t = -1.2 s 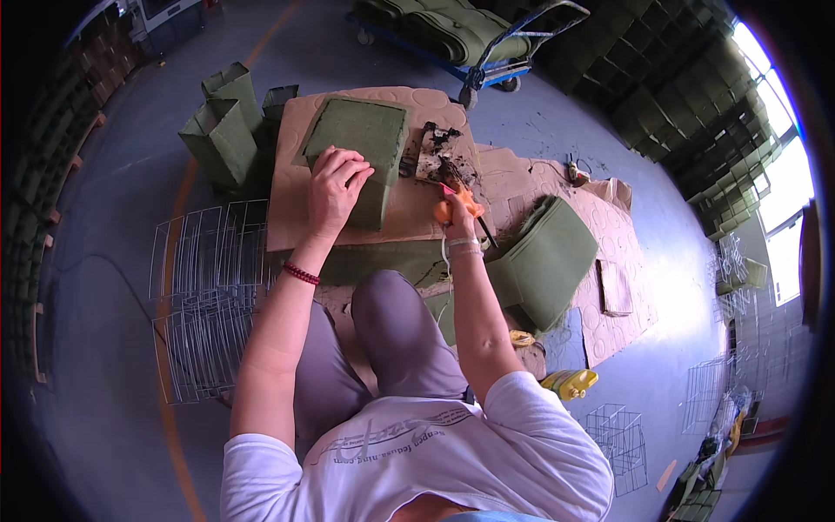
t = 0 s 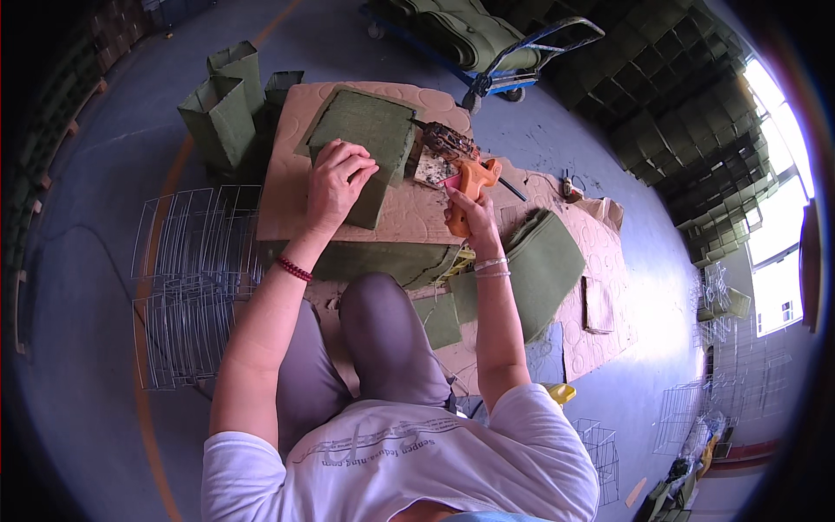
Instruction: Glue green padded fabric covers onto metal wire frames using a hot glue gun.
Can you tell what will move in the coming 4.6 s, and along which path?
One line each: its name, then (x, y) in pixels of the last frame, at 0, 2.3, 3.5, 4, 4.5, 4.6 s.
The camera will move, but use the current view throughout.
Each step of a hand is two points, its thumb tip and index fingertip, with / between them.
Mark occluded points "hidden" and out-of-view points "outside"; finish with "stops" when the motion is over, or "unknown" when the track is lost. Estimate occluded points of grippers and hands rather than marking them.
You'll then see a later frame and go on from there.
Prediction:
orange hot glue gun: (465, 164) (467, 150) (464, 177) (467, 172) (481, 223) (473, 226)
green fabric-covered box frame: (359, 146) (361, 147) (374, 139) (376, 139) (382, 138) (387, 140)
left hand: (374, 168)/(369, 165) (374, 168)/(368, 165) (390, 168)/(394, 159) (390, 166)/(393, 158) (395, 159)/(402, 150) (407, 158)/(411, 150)
right hand: (451, 190)/(457, 193) (452, 170)/(457, 173) (466, 188)/(456, 191) (466, 184)/(457, 190) (472, 237)/(471, 217) (457, 244)/(458, 218)

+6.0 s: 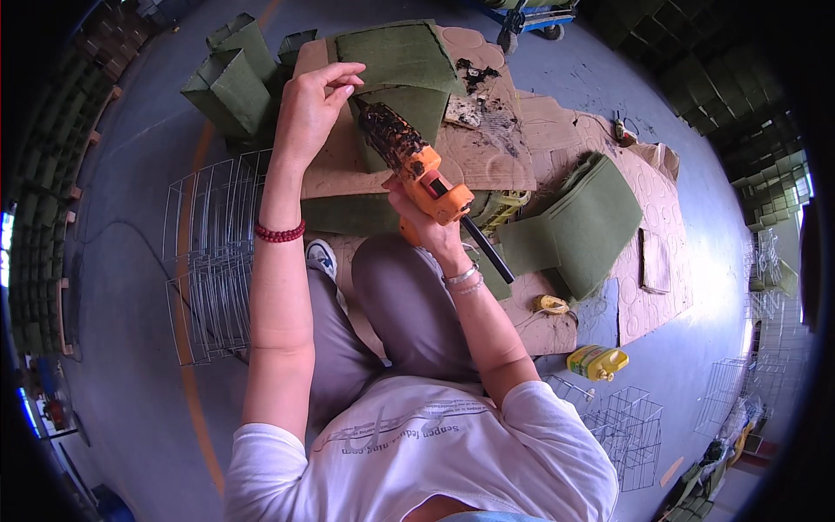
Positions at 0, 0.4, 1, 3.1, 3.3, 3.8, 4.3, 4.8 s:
orange hot glue gun: (417, 167) (419, 166) (417, 165) (446, 161) (454, 159) (476, 161) (493, 156) (508, 151)
green fabric-covered box frame: (398, 85) (396, 84) hidden (392, 84) (392, 84) (388, 89) (395, 91) (386, 108)
right hand: (392, 196)/(395, 179) (395, 196)/(397, 186) (393, 194)/(395, 187) (417, 190)/(424, 180) (422, 188)/(429, 179) (442, 184)/(450, 170) (459, 176)/(465, 165) (474, 169)/(481, 160)

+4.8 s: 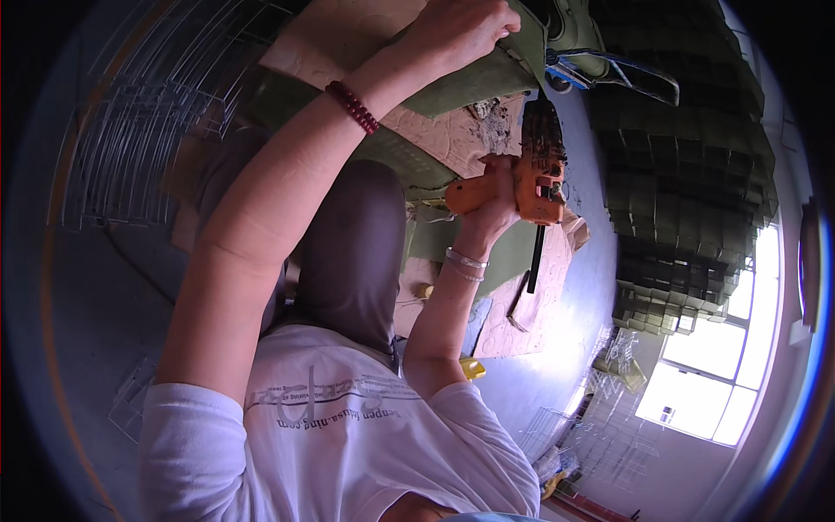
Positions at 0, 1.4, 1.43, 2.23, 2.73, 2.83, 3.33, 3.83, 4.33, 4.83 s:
orange hot glue gun: (536, 170) (529, 172) (529, 172) (519, 171) (521, 172) (523, 174) (521, 173) (518, 172) (518, 170) (503, 166)
right hand: (498, 162)/(507, 159) (516, 162)/(514, 160) (516, 162)/(513, 160) (509, 159)/(502, 161) (506, 160)/(502, 161) (506, 160)/(504, 162) (504, 159)/(501, 161) (498, 156)/(497, 158) (493, 155)/(493, 158) (478, 153)/(482, 151)

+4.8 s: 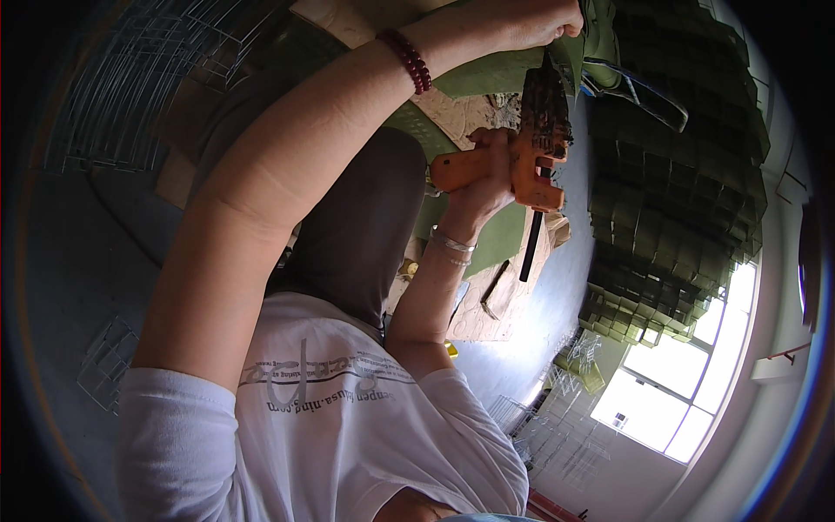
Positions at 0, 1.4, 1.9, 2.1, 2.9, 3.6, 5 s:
orange hot glue gun: (535, 151) (507, 167) (499, 122) (495, 118) (529, 132) stops
green fabric-covered box frame: (517, 60) (520, 54) (535, 54) (530, 46) (490, 20) (527, 29) (516, 25)
left hand: (560, 25)/(558, 23) (545, 28)/(550, 29) (529, 39)/(543, 39) (520, 31)/(535, 30) (444, 9)/outside (535, 54)/(516, 64) (523, 59)/(513, 67)
right hand: (498, 136)/(501, 134) (507, 162)/(498, 150) (510, 119)/(498, 102) (507, 122)/(492, 101) (509, 84)/(490, 64) (549, 85)/(527, 81) (529, 71)/(516, 77)

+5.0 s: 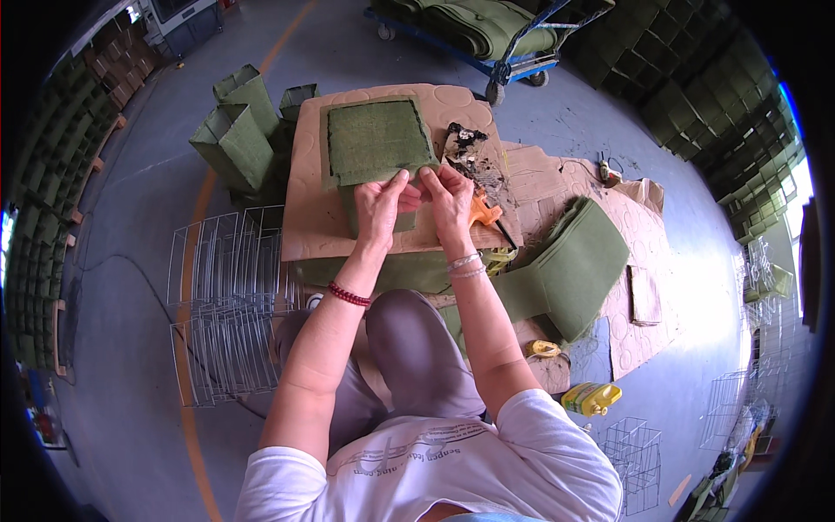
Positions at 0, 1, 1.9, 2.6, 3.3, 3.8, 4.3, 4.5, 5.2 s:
left hand: (406, 172)/(413, 179) (378, 174)/(389, 184) (378, 173)/(388, 182) (369, 175)/(381, 185) (367, 175)/(381, 186) (356, 176)/(373, 186) (355, 175)/(371, 187) (351, 176)/(366, 186) (339, 176)/(348, 188)
right hand: (424, 168)/(423, 182) (424, 171)/(416, 179) (414, 167)/(407, 177) (431, 167)/(424, 181) (428, 167)/(420, 180) unknown

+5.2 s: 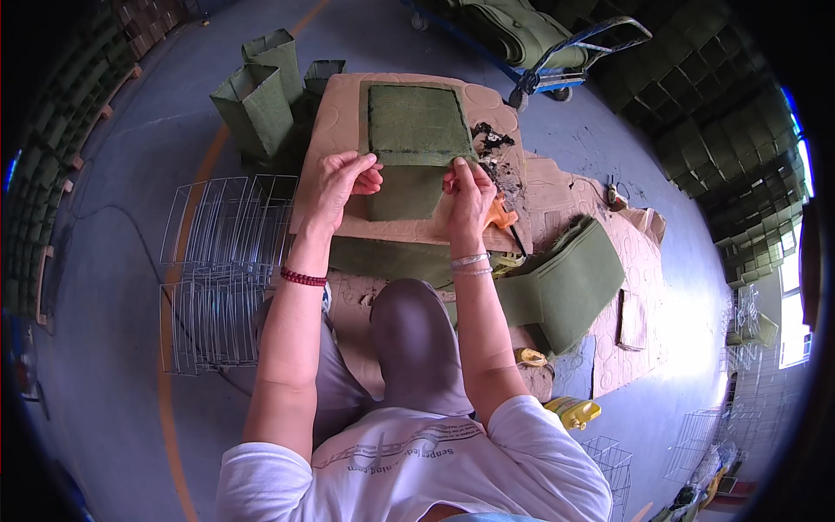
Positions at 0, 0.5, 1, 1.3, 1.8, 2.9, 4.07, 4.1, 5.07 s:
orange hot glue gun: (497, 207) (497, 207) (497, 207) (497, 207) (497, 207) (492, 202) (504, 165) (504, 165) (500, 157)
green fabric-covered box frame: (415, 141) (417, 145) (382, 141) stops
left hand: (372, 154)/(378, 168) (356, 112)/(365, 105) (359, 130)/(351, 116) (356, 122)/(333, 104) (379, 135)/(347, 107) (418, 180)/(386, 127) stops
right hand: (461, 158)/(451, 168) (459, 160)/(464, 153) (443, 125)/(432, 123) (448, 115)/(433, 114) (436, 111)/(425, 110) (463, 210)/(485, 224) (474, 198)/(490, 187) (473, 198)/(490, 187) (467, 188)/(482, 180)

